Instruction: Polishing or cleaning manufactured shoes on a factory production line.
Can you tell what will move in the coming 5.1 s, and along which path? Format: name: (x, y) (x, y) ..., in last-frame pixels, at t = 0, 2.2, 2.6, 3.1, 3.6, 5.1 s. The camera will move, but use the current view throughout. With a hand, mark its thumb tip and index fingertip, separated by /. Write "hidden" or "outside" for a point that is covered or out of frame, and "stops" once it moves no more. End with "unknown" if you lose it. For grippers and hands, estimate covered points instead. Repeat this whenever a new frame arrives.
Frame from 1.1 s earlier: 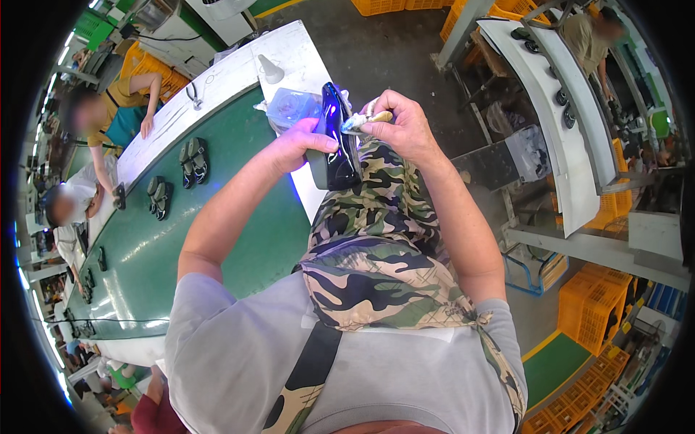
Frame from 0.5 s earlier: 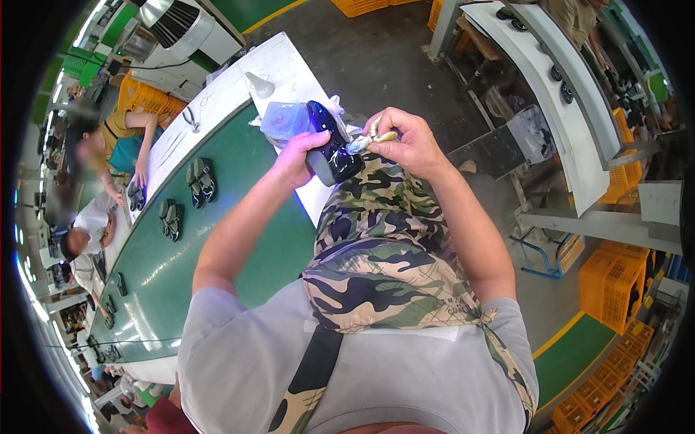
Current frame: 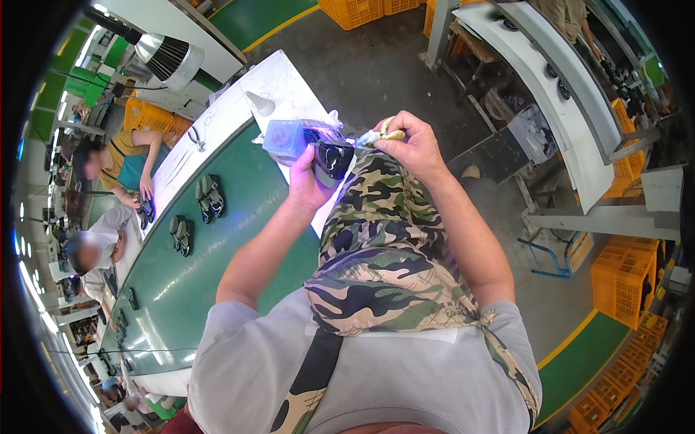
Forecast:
small wooden-handled brush with cloth: (378, 137) (447, 148) (446, 153) (454, 162) (472, 153) (331, 136)
glossy black wedge shoe: (204, 200) (204, 200) (204, 200) (204, 200) (204, 200) (242, 259)
glossy black wedge shoe: (215, 195) (215, 195) (215, 195) (215, 195) (215, 195) (229, 263)
right hand: (375, 147)/(388, 142) (451, 150)/(453, 150) (451, 154)/(452, 155) (461, 158)/(459, 157) (477, 148)/(476, 147) (335, 141)/(333, 139)

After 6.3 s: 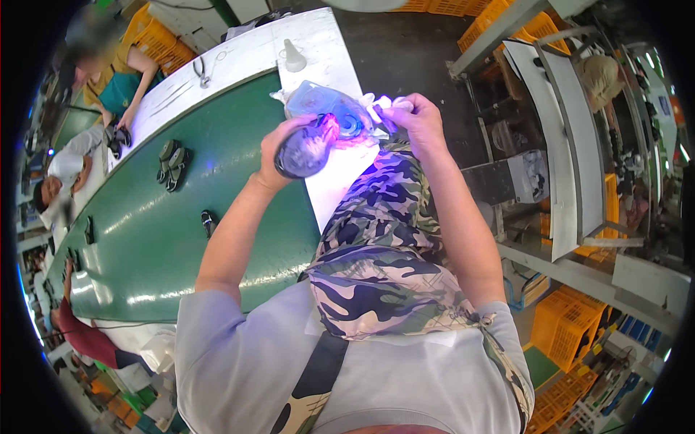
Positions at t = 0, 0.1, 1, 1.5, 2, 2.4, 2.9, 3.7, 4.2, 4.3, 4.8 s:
small wooden-handled brush with cloth: (391, 107) (399, 106) (407, 128) (426, 116) (432, 114) (426, 125) (415, 153) (453, 159) (488, 169) (485, 173) (468, 174)
glossy black wedge shoe: (306, 148) (338, 151) (396, 171) (403, 159) (401, 170) (406, 179) (425, 177) (444, 155) (515, 154) (535, 155) (628, 136)
left hand: (322, 149)/(306, 118) (337, 146)/(331, 118) (362, 143)/(373, 118) (361, 168)/(373, 134) (358, 192)/(370, 155) (370, 190)/(385, 157) (381, 157)/(393, 146) (380, 121)/(399, 108) (450, 129)/(448, 104) (471, 122)/(468, 104) (599, 107)/(595, 80)
right hand: (386, 111)/(397, 109) (392, 108)/(402, 105) (403, 130)/(412, 123) (419, 124)/(430, 118) (429, 118)/(440, 114) (422, 130)/(436, 128) (412, 159)/(423, 154) (450, 165)/(460, 164) (490, 171)/(492, 174) (486, 172)/(487, 176) (469, 172)/(471, 177)

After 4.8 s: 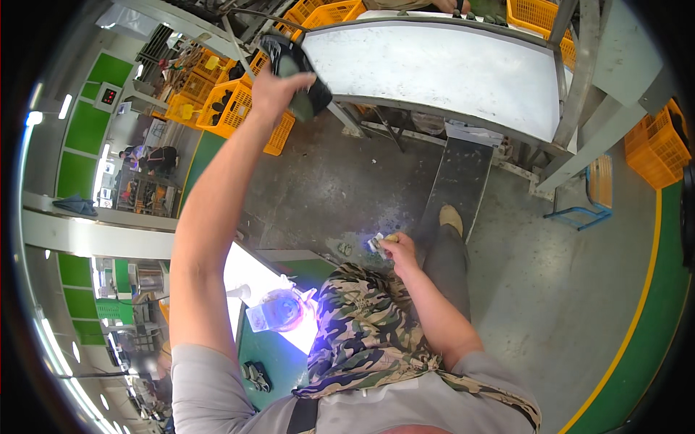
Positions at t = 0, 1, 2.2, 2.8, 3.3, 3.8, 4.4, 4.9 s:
small wooden-handled brush with cloth: (382, 242) (402, 239) (273, 313) (262, 333) (251, 330) (264, 327) (279, 333) (284, 335)
glossy black wedge shoe: (295, 74) (190, 327) stops
glossy black wedge shoe: (294, 404) (294, 404) (266, 368) (273, 355) (281, 342) (278, 345) (280, 336) (296, 332)
left hand: (312, 78)/(290, 66) (300, 384)/(292, 384) (277, 350)/(260, 344) (281, 342)/(264, 334) (296, 358)/(285, 338) (284, 359)/(284, 333) (274, 342)/(280, 325) (278, 335)/(290, 320)
right hand: (380, 240)/(387, 241) (401, 233)/(401, 233) (273, 316)/(274, 310) (262, 336)/(264, 330) (253, 332)/(252, 327) (267, 329)/(266, 323) (282, 337)/(282, 330) (288, 338)/(289, 331)

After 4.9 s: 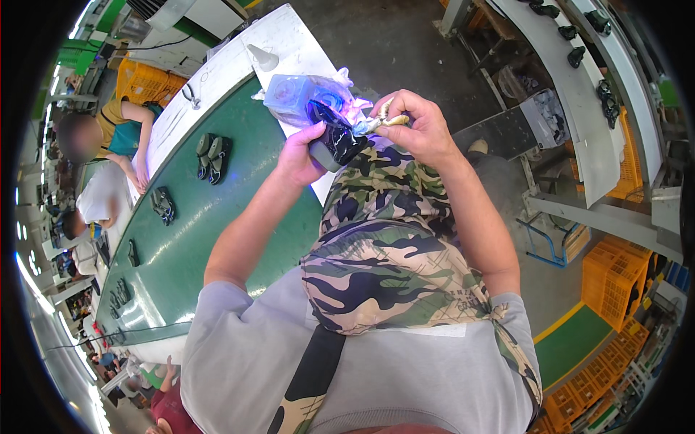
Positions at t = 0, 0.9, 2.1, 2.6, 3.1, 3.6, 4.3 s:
small wooden-handled brush with cloth: (379, 124) (447, 111) (463, 123) (465, 136) (475, 107) (477, 115) (416, 84)
glossy black wedge shoe: (335, 136) (346, 94) (610, 19) (601, 10) hidden hidden hidden
glossy black wedge shoe: (204, 156) (204, 156) (204, 156) (204, 156) (204, 156) (204, 151) (233, 207)
glossy black wedge shoe: (217, 161) (217, 161) (217, 161) (217, 161) (217, 161) (225, 144) (225, 218)
left hand: (321, 123)/(342, 117) (368, 104)/(363, 72) unknown
right hand: (380, 131)/(394, 123) (443, 115)/(454, 114) (464, 121)/(468, 126) (471, 134)/(470, 134) (483, 104)/(478, 101) (483, 108)/(481, 106) (423, 77)/(421, 78)

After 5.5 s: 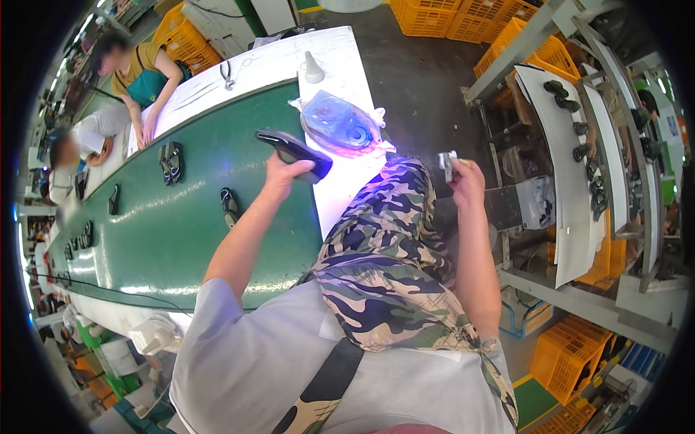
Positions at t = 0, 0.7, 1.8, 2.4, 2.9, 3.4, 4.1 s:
small wooden-handled brush with cloth: (448, 164) (413, 137) (420, 139) (411, 158) (413, 179) (430, 196) (447, 178)
glossy black wedge shoe: (294, 153) (382, 174) (380, 183) (383, 182) (386, 176) (387, 176) (414, 150)
left hand: (310, 165)/(301, 146) (379, 160)/(382, 142) (370, 210)/(388, 175) (380, 184)/(392, 169) (379, 169)/(389, 161) (373, 161)/(386, 156) (394, 156)/(394, 118)
right hand: (454, 159)/(458, 161) (410, 137)/(419, 135) (415, 142)/(427, 141) (410, 162)/(420, 161) (412, 185)/(422, 181) (429, 201)/(441, 199) (440, 180)/(449, 181)

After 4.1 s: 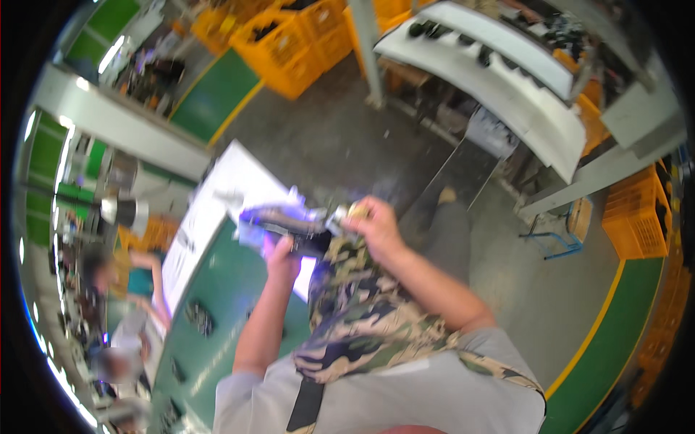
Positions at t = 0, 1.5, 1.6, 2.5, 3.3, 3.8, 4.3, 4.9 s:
small wooden-handled brush with cloth: (347, 215) (412, 203) (410, 203) (393, 190) (289, 196) (285, 208) (284, 202) (291, 226)
glossy black wedge shoe: (257, 320) (257, 320) (257, 320) (261, 291) (274, 256) (285, 242) (294, 251) (287, 257)
left hand: (288, 238)/(279, 206) (403, 157)/(400, 128) (328, 205)/(319, 184) (261, 292)/(263, 287) (280, 242)/(260, 227) (284, 241)/(273, 220) (299, 278)/(296, 251) (291, 276)/(302, 247)
right hand: (343, 221)/(352, 215) (416, 201)/(418, 200) (415, 199)/(417, 197) (394, 183)/(396, 183) (285, 199)/(290, 192) (283, 212)/(287, 203) (282, 206)/(289, 198) (292, 229)/(296, 222)

